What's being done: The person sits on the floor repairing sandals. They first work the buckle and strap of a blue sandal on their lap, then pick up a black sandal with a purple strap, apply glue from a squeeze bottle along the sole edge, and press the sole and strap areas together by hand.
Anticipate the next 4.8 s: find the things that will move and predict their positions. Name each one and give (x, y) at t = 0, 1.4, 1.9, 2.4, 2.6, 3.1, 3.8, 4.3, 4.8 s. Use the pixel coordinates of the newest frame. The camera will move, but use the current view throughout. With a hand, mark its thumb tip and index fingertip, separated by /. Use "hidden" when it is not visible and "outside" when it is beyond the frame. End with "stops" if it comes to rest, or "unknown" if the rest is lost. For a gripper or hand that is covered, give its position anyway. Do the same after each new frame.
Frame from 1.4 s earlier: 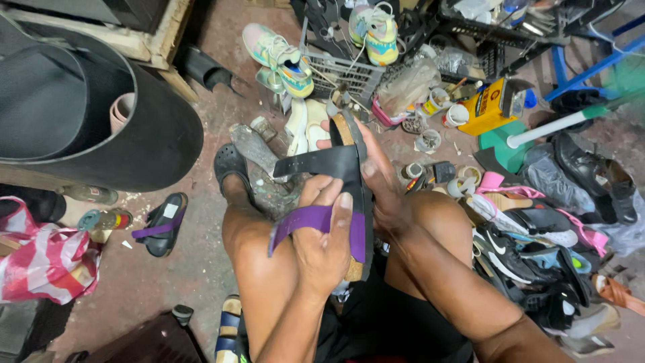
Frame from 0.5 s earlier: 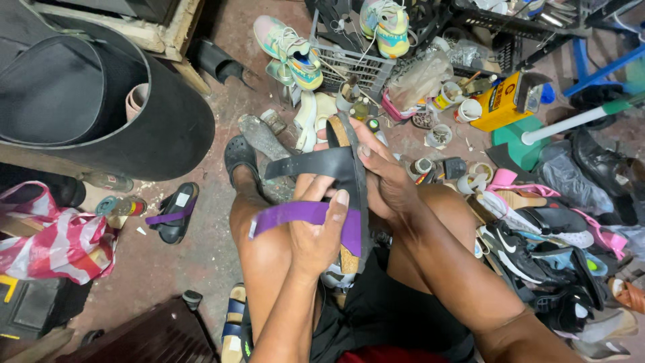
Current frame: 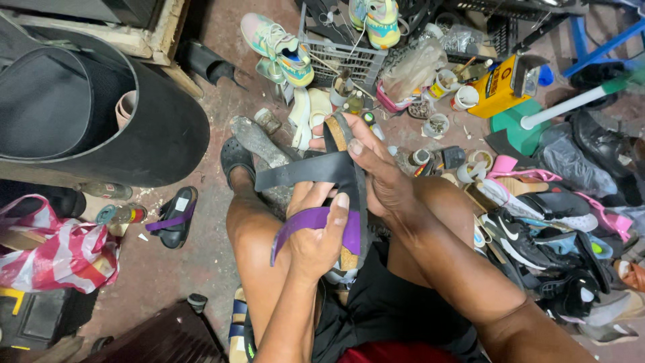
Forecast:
black sandal with purple strap and cork sole: (345, 194) (327, 192) (309, 187) (284, 161) (292, 88) (252, 126) (253, 146) stops
left hand: (343, 198)/(340, 168) (319, 197)/(315, 168) (268, 183)/(244, 143) (209, 191)/(212, 145) (184, 189)/(193, 151) (171, 192)/(181, 160) (170, 208)/(170, 198) (213, 184)/(209, 179) (250, 179)/(244, 174)
right hand: (355, 147)/(327, 116) (344, 156)/(320, 127) (317, 211)/(324, 132) (306, 201)/(300, 153) (308, 119)/(323, 77) (258, 158)/(261, 107) (422, 201)/(426, 187) (405, 255)/(411, 241) (385, 212)/(402, 205)

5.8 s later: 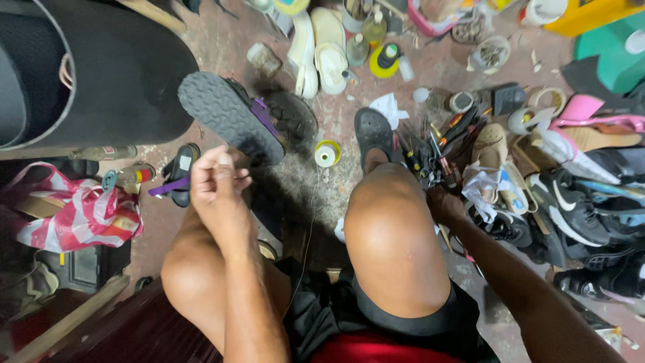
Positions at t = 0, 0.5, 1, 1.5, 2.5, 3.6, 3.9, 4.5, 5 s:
black sandal with purple strap and cork sole: (232, 118) (232, 118) (249, 104) (252, 97) (256, 105) (245, 101) (241, 102) (247, 106) (237, 97)
claw hammer with wooden handle: (431, 182) (447, 200) (617, 190) (242, 102) (285, 97) (247, 120) (274, 108) (281, 121) (273, 137)
left hand: (223, 157)/(222, 151) (243, 151)/(245, 145) (282, 139)/(272, 134) (275, 118)/(279, 119) (281, 126)/(281, 136) (271, 127)/(276, 138) (272, 125)/(274, 132) (221, 65)/(219, 60) (207, 52)/(189, 53)
right hand: (416, 192)/(420, 186) (426, 225)/(420, 210) (544, 227)/(546, 200) (238, 108)/(244, 99) (269, 115)/(286, 115) (244, 139)/(239, 115) (267, 128)/(280, 119) (267, 137)/(281, 126) (266, 154)/(268, 135)

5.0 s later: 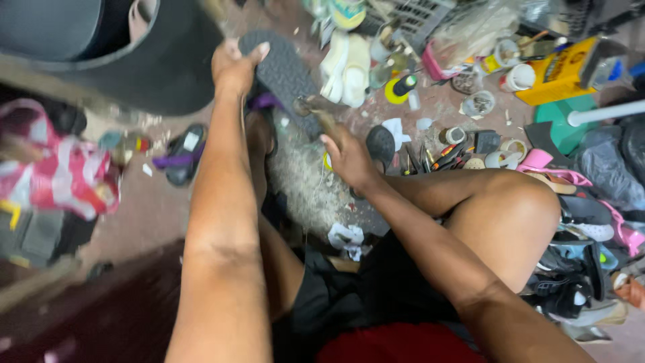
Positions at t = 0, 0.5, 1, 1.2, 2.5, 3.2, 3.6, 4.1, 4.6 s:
black sandal with purple strap and cork sole: (284, 83) (285, 80) (299, 95) (303, 95) (301, 95) (308, 98) (305, 102) (304, 103) (328, 34)
claw hammer with wooden handle: (322, 119) (348, 143) (312, 71) (347, 55) (312, 81) (319, 73) (318, 76) (291, 72) (471, 80)
left hand: (277, 34)/(256, 32) (276, 39)/(254, 20) (267, 35)/(254, 31) (276, 44)/(258, 50) (319, 114)/(314, 125) (324, 118)/(325, 132) (324, 123)/(322, 141) (329, 122)/(328, 140) (343, 85)/(320, 82)
right hand: (319, 130)/(322, 115) (337, 155)/(337, 174) (319, 87)/(324, 81) (325, 85)/(329, 83) (307, 93)/(318, 92) (309, 89)/(316, 78) (314, 70)/(324, 71) (282, 68)/(296, 57) (463, 106)/(473, 111)

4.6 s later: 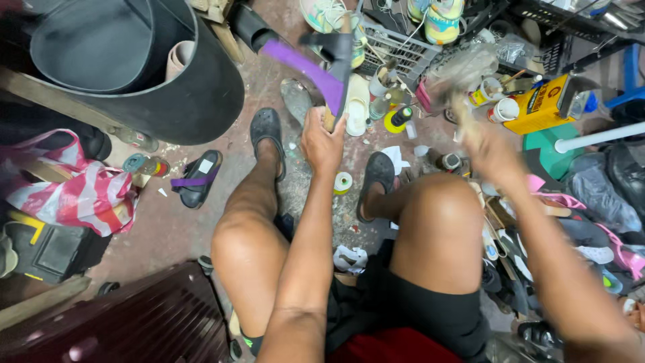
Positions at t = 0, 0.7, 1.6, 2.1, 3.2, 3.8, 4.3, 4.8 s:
black sandal with purple strap and cork sole: (335, 71) (394, 133) (402, 183) (378, 202) (386, 201) (412, 192) (430, 193) (350, 164)
left hand: (348, 113)/(328, 110) (373, 199)/(353, 185) (403, 245)/(383, 237) (375, 216)/(365, 217) (399, 221)/(388, 217) (389, 231)/(378, 208) (402, 202)/(395, 149) (344, 183)/(299, 145)
right hand: (455, 131)/(464, 136) (497, 177)/(487, 164) (423, 192)/(396, 176) (410, 202)/(392, 177) (416, 207)/(385, 184) (437, 183)/(387, 191) (444, 175)/(395, 192) (419, 190)/(383, 168)

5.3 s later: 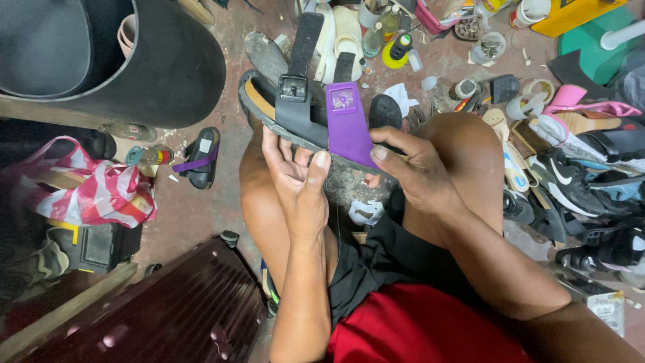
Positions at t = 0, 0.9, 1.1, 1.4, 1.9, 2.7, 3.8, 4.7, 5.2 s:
black sandal with purple strap and cork sole: (321, 129) (348, 134) (365, 127) (390, 119) (179, 118) (299, 93) (348, 87) (352, 100) (349, 100)
white glue squeeze bottle with thin nozzle: (429, 84) (429, 84) (429, 84) (429, 84) (429, 84) (432, 82) (463, 84) (442, 92) (443, 91)
left hand: (325, 157)/(274, 115) (289, 169)/(235, 111) (266, 152)/(271, 99) (324, 168)/(325, 122) (196, 160)/(218, 130) (284, 162)/(271, 136) (306, 158)/(316, 113) (310, 157)/(309, 117) (308, 158)/(307, 120)
right hand: (373, 153)/(358, 145) (404, 152)/(389, 132) (426, 139)/(410, 109) (447, 96)/(432, 63) (462, 106)/(459, 104) (430, 74)/(441, 69) (464, 84)/(475, 61) (458, 98)/(443, 77) (462, 100)/(445, 76)

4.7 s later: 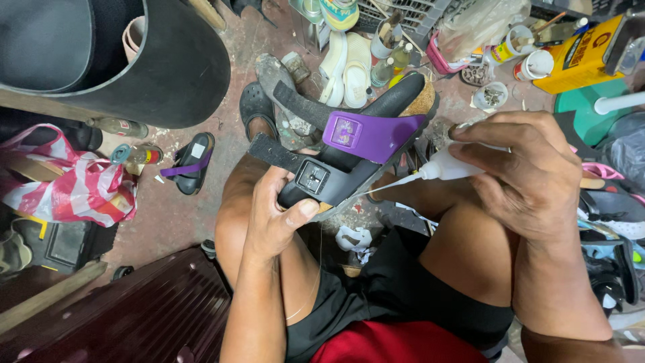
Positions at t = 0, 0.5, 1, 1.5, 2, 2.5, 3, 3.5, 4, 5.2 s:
black sandal with purple strap and cork sole: (361, 149) (357, 148) (357, 147) (357, 148) (358, 149) (357, 149) (356, 147) (352, 138) (361, 102) (354, 129)
white glue squeeze bottle with thin nozzle: (453, 163) (455, 164) (454, 164) (455, 164) (458, 161) (465, 157) (462, 162) (471, 148) (405, 139) (397, 162)
left hand: (312, 205)/(314, 156) (309, 206)/(311, 158) (311, 206)/(312, 160) (313, 206)/(311, 159) (314, 205)/(314, 160) (313, 207)/(312, 159) (313, 203)/(311, 158) (310, 196)/(311, 155) (344, 193)/(314, 119) (354, 185)/(349, 169)
right hand: (466, 167)/(456, 147) (471, 170)/(458, 147) (471, 165)/(456, 149) (469, 161)/(456, 150) (474, 161)/(458, 147) (479, 162)/(466, 145) (475, 166)/(460, 151) (483, 157)/(480, 127) (404, 133)/(389, 135) (376, 169)/(373, 157)

